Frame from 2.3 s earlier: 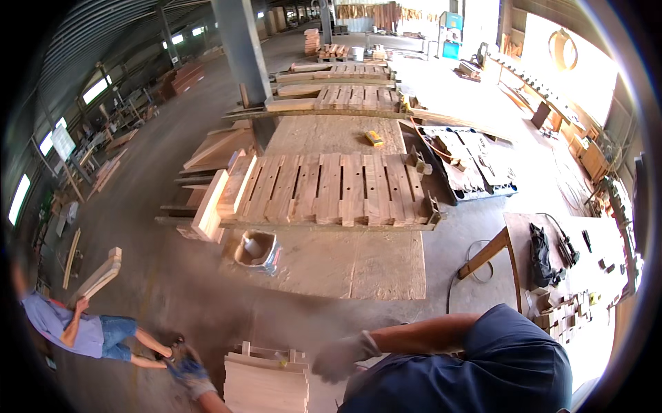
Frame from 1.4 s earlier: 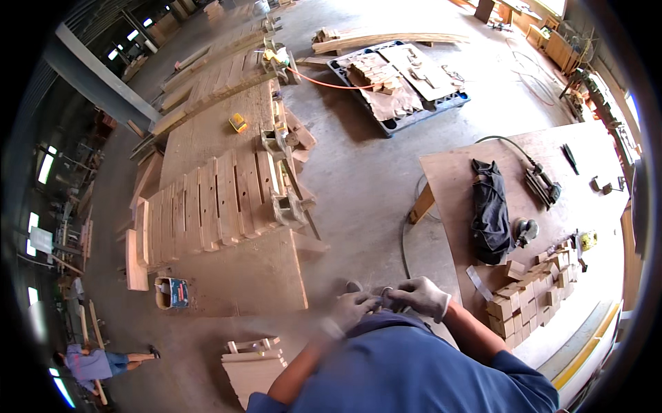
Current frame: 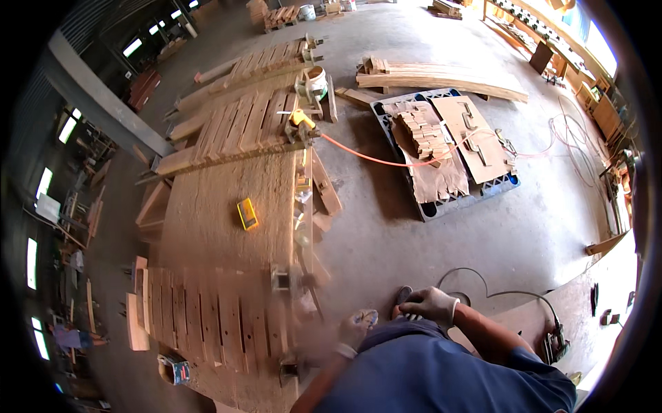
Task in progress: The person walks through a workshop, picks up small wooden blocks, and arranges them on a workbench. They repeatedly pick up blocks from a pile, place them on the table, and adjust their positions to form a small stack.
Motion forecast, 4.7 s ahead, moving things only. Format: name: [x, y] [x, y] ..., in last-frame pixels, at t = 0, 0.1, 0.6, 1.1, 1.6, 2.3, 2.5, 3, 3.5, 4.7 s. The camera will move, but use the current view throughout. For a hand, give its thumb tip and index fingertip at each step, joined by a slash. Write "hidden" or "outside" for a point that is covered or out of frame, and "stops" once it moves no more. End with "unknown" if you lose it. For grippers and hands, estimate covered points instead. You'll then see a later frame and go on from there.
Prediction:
black-handled pliers: [595, 298] [595, 298] [595, 298] [595, 298] [595, 298] [595, 298] [595, 298] [595, 301] [583, 328] hidden
left hand: [373, 313]/[376, 314] [378, 297]/[381, 300] [399, 242]/[401, 243] [446, 191]/[445, 193] [438, 190]/[436, 187] [512, 166]/[509, 167] [520, 169]/[517, 171] [545, 191]/[541, 190] [551, 197]/[549, 199] [564, 199]/[561, 200]
right hand: [405, 307]/[407, 308] [413, 277]/[414, 282] [441, 237]/[433, 248] [483, 211]/[473, 220] [561, 199]/[553, 201] [576, 208]/[569, 212] [581, 217]/[575, 224] [583, 280]/[585, 290] [575, 312]/[576, 320] [602, 236]/[600, 243]

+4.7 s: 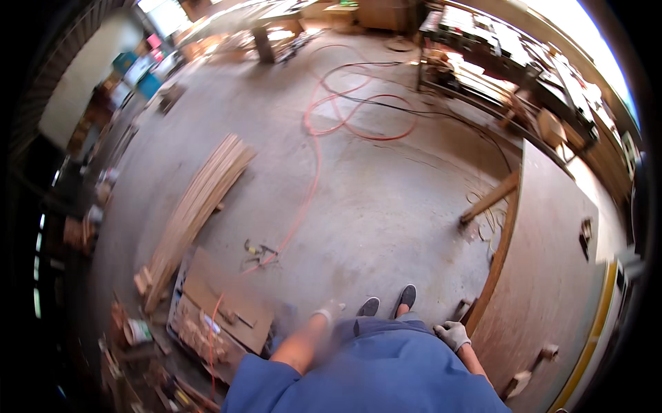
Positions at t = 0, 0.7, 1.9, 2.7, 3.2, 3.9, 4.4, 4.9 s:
left hand: [344, 307]/[342, 311] [364, 354]/[363, 356] [342, 283]/[339, 282] [405, 251]/[399, 251] [485, 282]/[482, 282] [486, 298]/[481, 298] [488, 294]/[482, 292] [500, 310]/[493, 309]
right hand: [438, 327]/[441, 331] [443, 282]/[448, 286] [469, 298]/[467, 300] [469, 355]/[471, 361] [471, 353]/[472, 360] [485, 388]/[481, 385] [499, 390]/[494, 389] [507, 379]/[510, 397]

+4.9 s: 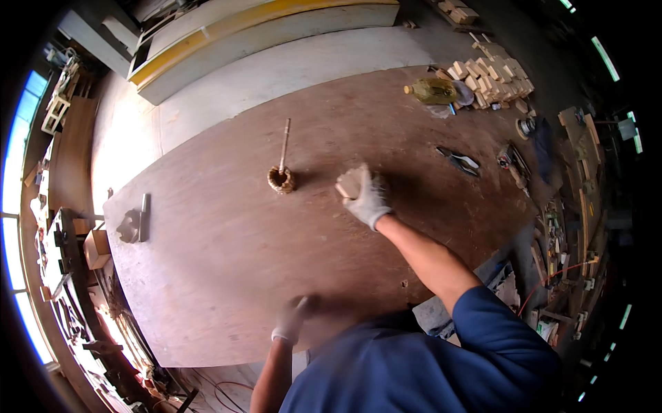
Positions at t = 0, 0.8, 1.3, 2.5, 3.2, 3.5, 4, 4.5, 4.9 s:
bunch of small notched wooden blocks: [353, 183] [402, 188] stops
small crusted glue cup: [281, 180] [296, 199] [328, 271] [327, 288] [327, 286] [339, 289] [326, 286] stops
wooden glue stick: [286, 146] [303, 160] [357, 245] [350, 343] [363, 348] [350, 341] [370, 325] [363, 326] [351, 314]
left hand: [305, 298]/[309, 299] [309, 195]/[295, 190] [341, 276]/[319, 249] [344, 290]/[317, 267] [344, 289]/[316, 265] [349, 291]/[330, 270] [344, 289]/[316, 266] [347, 290]/[322, 267] [342, 285]/[319, 263]
right hand: [350, 199]/[364, 164] [391, 202]/[415, 175] [346, 263]/[344, 245] [337, 312]/[336, 306] [351, 326]/[351, 318] [344, 314]/[342, 303] [350, 308]/[351, 300] [342, 306]/[341, 300] [337, 301]/[337, 297]

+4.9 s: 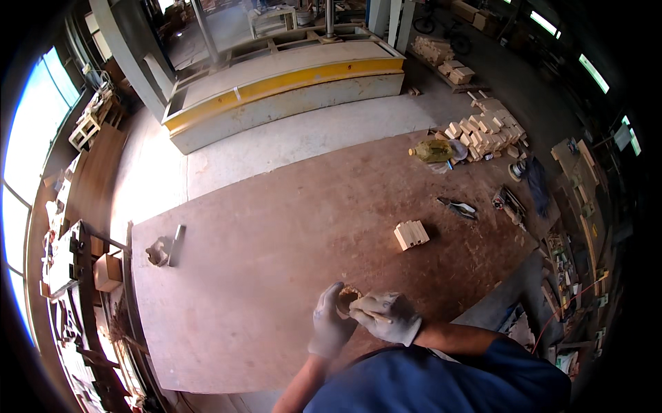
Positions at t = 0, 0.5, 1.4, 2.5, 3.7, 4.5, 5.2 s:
small crusted glue cup: [349, 300] [343, 293] [367, 251] [383, 239] hidden hidden hidden
wooden glue stick: [370, 313] [366, 294] [386, 244] [401, 218] hidden hidden hidden
left hand: [360, 307]/[342, 285] [355, 299]/[336, 280] [377, 254]/[367, 243] [360, 325]/[355, 304] [417, 383]/[417, 378] [410, 396]/[408, 395] outside
right hand: [357, 313]/[357, 310] [369, 317]/[369, 295] [407, 335]/[422, 300] [404, 389]/[416, 382] outside outside outside

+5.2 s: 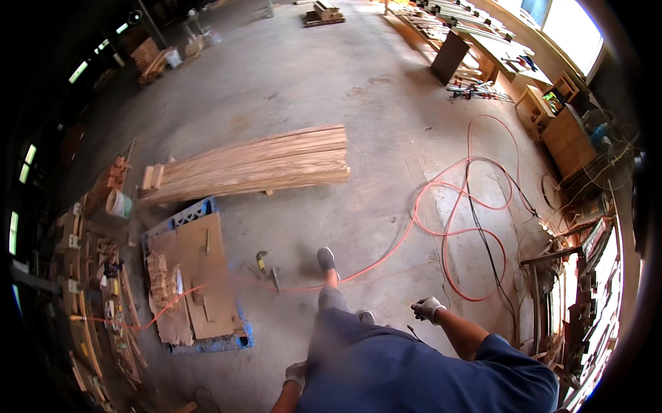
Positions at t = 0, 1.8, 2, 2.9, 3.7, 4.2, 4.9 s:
left hand: [307, 363]/[307, 363] [345, 149]/[343, 152] [329, 117]/[329, 119] [339, 106]/[342, 109] [262, 107]/[264, 110] [256, 100]/[258, 104] [181, 133]/[184, 133]
right hand: [412, 306]/[413, 310] [419, 114]/[422, 121] [419, 107]/[423, 114] [321, 49]/[323, 51] [277, 61]/[281, 61] [208, 82]/[211, 81] [193, 89]/[196, 87]

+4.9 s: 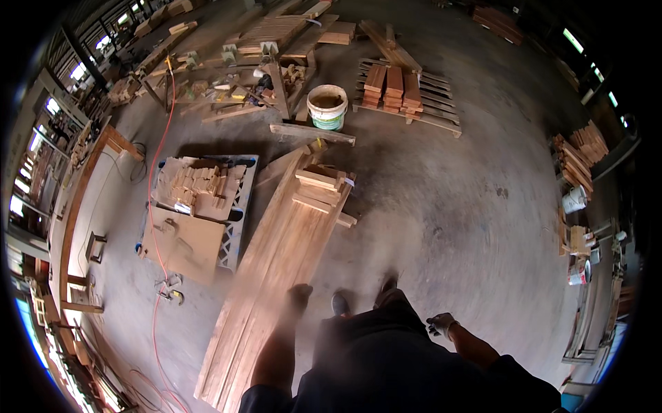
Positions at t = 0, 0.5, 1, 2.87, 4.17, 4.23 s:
left hand: [306, 292]/[306, 296] [322, 311]/[323, 314] [354, 305]/[354, 305] [351, 208]/[354, 213] [320, 202]/[311, 211] [320, 205]/[311, 215]
right hand: [425, 318]/[426, 323] [418, 226]/[422, 232] [400, 195]/[403, 198] [385, 207]/[389, 209] [328, 183]/[329, 173] [328, 184]/[329, 173]

